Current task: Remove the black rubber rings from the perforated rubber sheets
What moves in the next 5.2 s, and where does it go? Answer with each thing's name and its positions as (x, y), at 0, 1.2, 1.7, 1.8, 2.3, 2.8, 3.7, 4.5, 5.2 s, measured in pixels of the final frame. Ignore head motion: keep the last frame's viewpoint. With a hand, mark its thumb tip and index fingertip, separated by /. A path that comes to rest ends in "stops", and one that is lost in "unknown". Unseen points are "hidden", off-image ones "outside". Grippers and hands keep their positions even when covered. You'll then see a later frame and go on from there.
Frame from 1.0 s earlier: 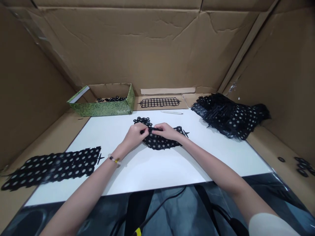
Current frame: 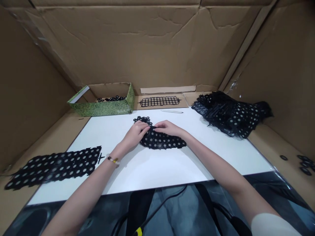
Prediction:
black perforated rubber sheet: (161, 140) (158, 139) (160, 140) (161, 141) (155, 140) (159, 142) (153, 138) (149, 136) (150, 137)
left hand: (150, 127)/(151, 130) (127, 116)/(128, 114) (147, 127)/(147, 124) (153, 133)/(152, 131) (130, 120)/(132, 120) (154, 132)/(153, 127) (137, 119)/(139, 116) (132, 116)/(132, 116) (126, 117)/(128, 117)

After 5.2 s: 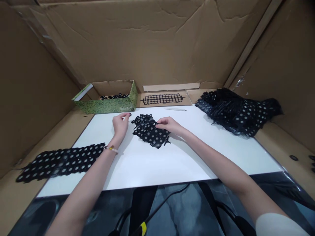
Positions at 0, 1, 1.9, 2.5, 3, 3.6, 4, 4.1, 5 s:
black perforated rubber sheet: (152, 134) (149, 132) (148, 131) (149, 130) (147, 131) (148, 131) (147, 130) (147, 130) (150, 132)
left hand: (128, 114)/(130, 115) (133, 117)/(135, 116) (143, 117)/(144, 118) (139, 116)/(140, 116) (134, 118)/(134, 116) (153, 127)/(153, 124) (145, 118)/(149, 121) (145, 118)/(149, 120) (151, 124)/(152, 125)

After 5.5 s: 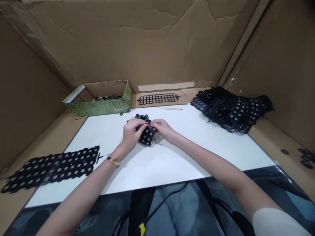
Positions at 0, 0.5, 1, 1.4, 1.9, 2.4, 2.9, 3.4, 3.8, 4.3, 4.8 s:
left hand: (147, 124)/(148, 125) (148, 124)/(148, 123) (138, 118)/(139, 118) (129, 122)/(131, 119) (151, 127)/(149, 123) (149, 126)/(150, 126) (146, 123)/(147, 123) (147, 124)/(149, 123) (148, 125)/(151, 125) (128, 120)/(129, 118) (150, 128)/(149, 126)
right hand: (150, 125)/(150, 128) (148, 127)/(148, 126) (154, 124)/(153, 124) (155, 128)/(150, 122) (151, 125)/(151, 121) (151, 127)/(151, 118) (154, 127)/(155, 119) (148, 124)/(150, 127) (150, 127)/(151, 128) (150, 127)/(148, 123) (149, 128)/(148, 123)

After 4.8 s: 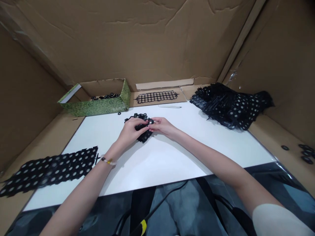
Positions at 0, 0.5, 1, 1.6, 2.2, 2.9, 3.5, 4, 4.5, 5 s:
left hand: (148, 127)/(148, 125) (133, 116)/(136, 116) (138, 120)/(140, 118) (141, 120)/(142, 120) (145, 122)/(146, 122) (145, 122)/(146, 123) (145, 123)/(146, 125) (137, 119)/(140, 125) (134, 120)/(135, 116) (144, 123)/(146, 124)
right hand: (148, 128)/(146, 122) (152, 128)/(150, 124) (148, 128)/(150, 124) (148, 125)/(148, 120) (149, 121)/(149, 126) (148, 124)/(150, 126) (147, 127)/(149, 129) (148, 125)/(152, 128) (149, 124)/(153, 125) (148, 125)/(150, 127)

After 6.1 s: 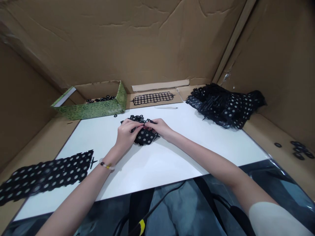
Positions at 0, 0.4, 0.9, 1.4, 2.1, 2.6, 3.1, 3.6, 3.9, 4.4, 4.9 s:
left hand: (142, 126)/(144, 126) (141, 124)/(143, 124) (142, 125)/(142, 125) (133, 119)/(133, 118) (138, 124)/(138, 122) (140, 125)/(143, 126) (122, 119)/(124, 117) (144, 126)/(144, 124) (144, 127)/(145, 126) (137, 121)/(140, 122) (143, 127)/(145, 127)
right hand: (144, 124)/(144, 128) (145, 124)/(146, 128) (144, 127)/(148, 128) (148, 128)/(150, 129) (147, 128)/(149, 127) (144, 126)/(150, 128) (145, 128)/(146, 128) (146, 124)/(146, 122) (146, 126)/(146, 122) stops

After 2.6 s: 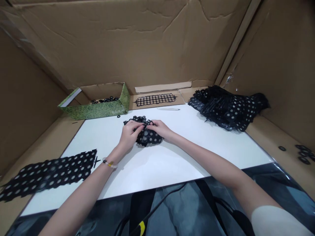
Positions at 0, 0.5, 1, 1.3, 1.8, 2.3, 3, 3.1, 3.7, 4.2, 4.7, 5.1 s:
left hand: (143, 126)/(145, 126) (125, 120)/(127, 118) (146, 127)/(146, 125) (146, 128)/(147, 127) (139, 122)/(142, 122) (145, 128)/(147, 128) (145, 129)/(148, 129) (145, 129)/(148, 129) (130, 121)/(132, 121) (145, 126)/(145, 127) (130, 120)/(131, 120) (148, 128)/(147, 126)
right hand: (147, 127)/(152, 128) (147, 128)/(148, 129) (148, 125)/(148, 123) (149, 127)/(149, 123) (150, 126)/(149, 121) (149, 129)/(150, 121) (149, 129)/(151, 132) (149, 129)/(151, 132) (148, 128)/(147, 129) (148, 128)/(149, 130) (151, 123)/(151, 126) (149, 128)/(151, 125)

